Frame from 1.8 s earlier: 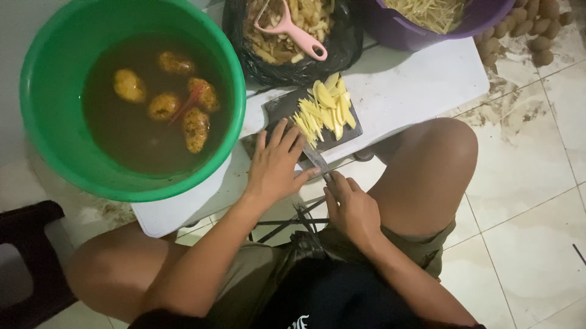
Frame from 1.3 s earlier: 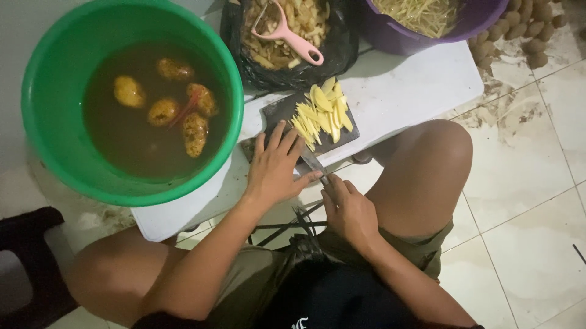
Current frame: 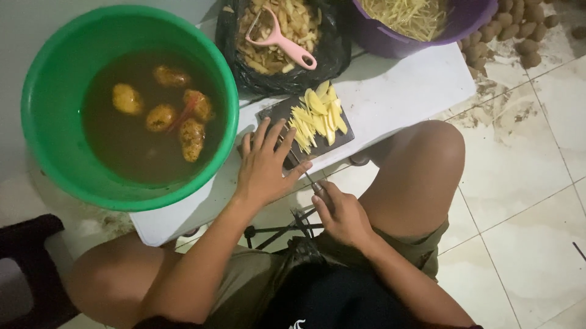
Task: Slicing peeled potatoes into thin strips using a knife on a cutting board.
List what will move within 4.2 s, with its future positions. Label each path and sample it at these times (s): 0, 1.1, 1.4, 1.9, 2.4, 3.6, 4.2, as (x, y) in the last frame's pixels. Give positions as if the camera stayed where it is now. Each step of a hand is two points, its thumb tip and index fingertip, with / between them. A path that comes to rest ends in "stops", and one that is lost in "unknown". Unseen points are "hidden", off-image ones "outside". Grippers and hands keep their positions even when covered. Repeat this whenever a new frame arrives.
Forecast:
kitchen knife: (307, 175) (319, 165) (342, 153) (365, 146) (361, 149) (314, 170) (309, 175)
left hand: (310, 164)/(293, 132) (300, 149)/(283, 123) (301, 142)/(293, 120) (335, 123)/(341, 105) (327, 113)/(335, 103) (284, 144)/(280, 138) (287, 146)/(285, 142)
right hand: (316, 200)/(319, 186) (327, 189)/(325, 179) (345, 179)/(335, 170) (363, 173)/(352, 164) (360, 175)/(348, 167) (323, 194)/(325, 183) (315, 199)/(317, 188)

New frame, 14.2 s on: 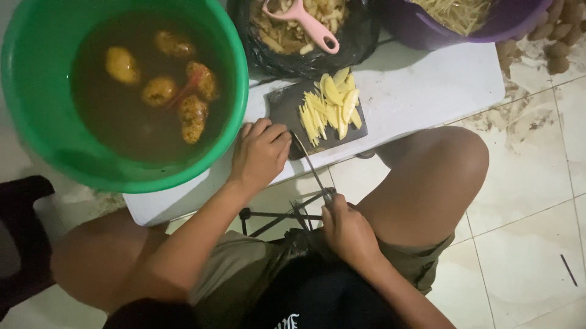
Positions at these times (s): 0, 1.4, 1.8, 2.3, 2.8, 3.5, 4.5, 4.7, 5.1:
kitchen knife: (319, 179) (323, 164) (364, 148) (373, 149) (366, 150) (339, 162) (314, 174) stops
potato slice: hidden hidden hidden hidden hidden (302, 120) (289, 137) stops
left hand: (288, 140)/(288, 138) (310, 140)/(302, 117) (316, 131)/(321, 116) (321, 94)/(331, 90) (328, 79)/(328, 88) (289, 134)/(299, 135) (289, 144)/(287, 144) stops
right hand: (324, 212)/(334, 207) (327, 193)/(333, 177) (358, 179)/(351, 172) (367, 178)/(358, 170) (362, 181)/(353, 173) (344, 187)/(337, 180) (321, 200)/(322, 192) stops

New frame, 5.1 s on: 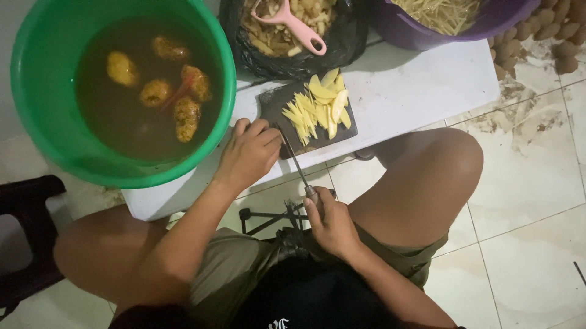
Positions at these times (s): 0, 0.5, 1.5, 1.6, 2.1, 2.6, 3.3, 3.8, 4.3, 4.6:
right hand: (307, 202)/(309, 193) (305, 203)/(309, 194) (306, 208)/(311, 201) (306, 206)/(311, 199) (310, 205)/(314, 196) (306, 207)/(310, 198) (308, 206)/(312, 198) (305, 206)/(309, 196) (311, 205)/(318, 193) (312, 197)/(321, 182)

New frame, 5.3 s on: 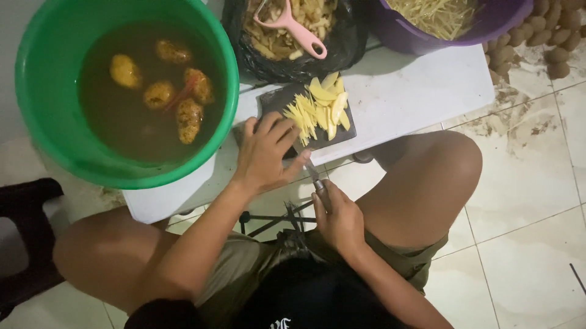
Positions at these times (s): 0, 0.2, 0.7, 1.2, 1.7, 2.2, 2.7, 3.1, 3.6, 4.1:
kitchen knife: (312, 170) (304, 173) (308, 170) (349, 156) (347, 156) (305, 171) (311, 166) (308, 167) stops
potato slice: hidden hidden hidden hidden hidden (288, 129) (278, 128) stops
left hand: (308, 154)/(299, 131) (284, 135)/(291, 113) (287, 130)/(289, 110) (310, 102)/(322, 97) (316, 97)/(321, 95) (278, 133)/(283, 131) (280, 130)/(281, 112) (268, 136)/(272, 126) (274, 137)/(277, 125) (271, 139)/(271, 128)
right hand: (313, 196)/(321, 183) (311, 200)/(309, 191) (315, 193)/(311, 187) (348, 182)/(335, 178) (345, 182)/(333, 177) (311, 194)/(310, 191) (317, 189)/(320, 183) (314, 193)/(318, 185) (315, 194)/(312, 192) (316, 194)/(314, 190)

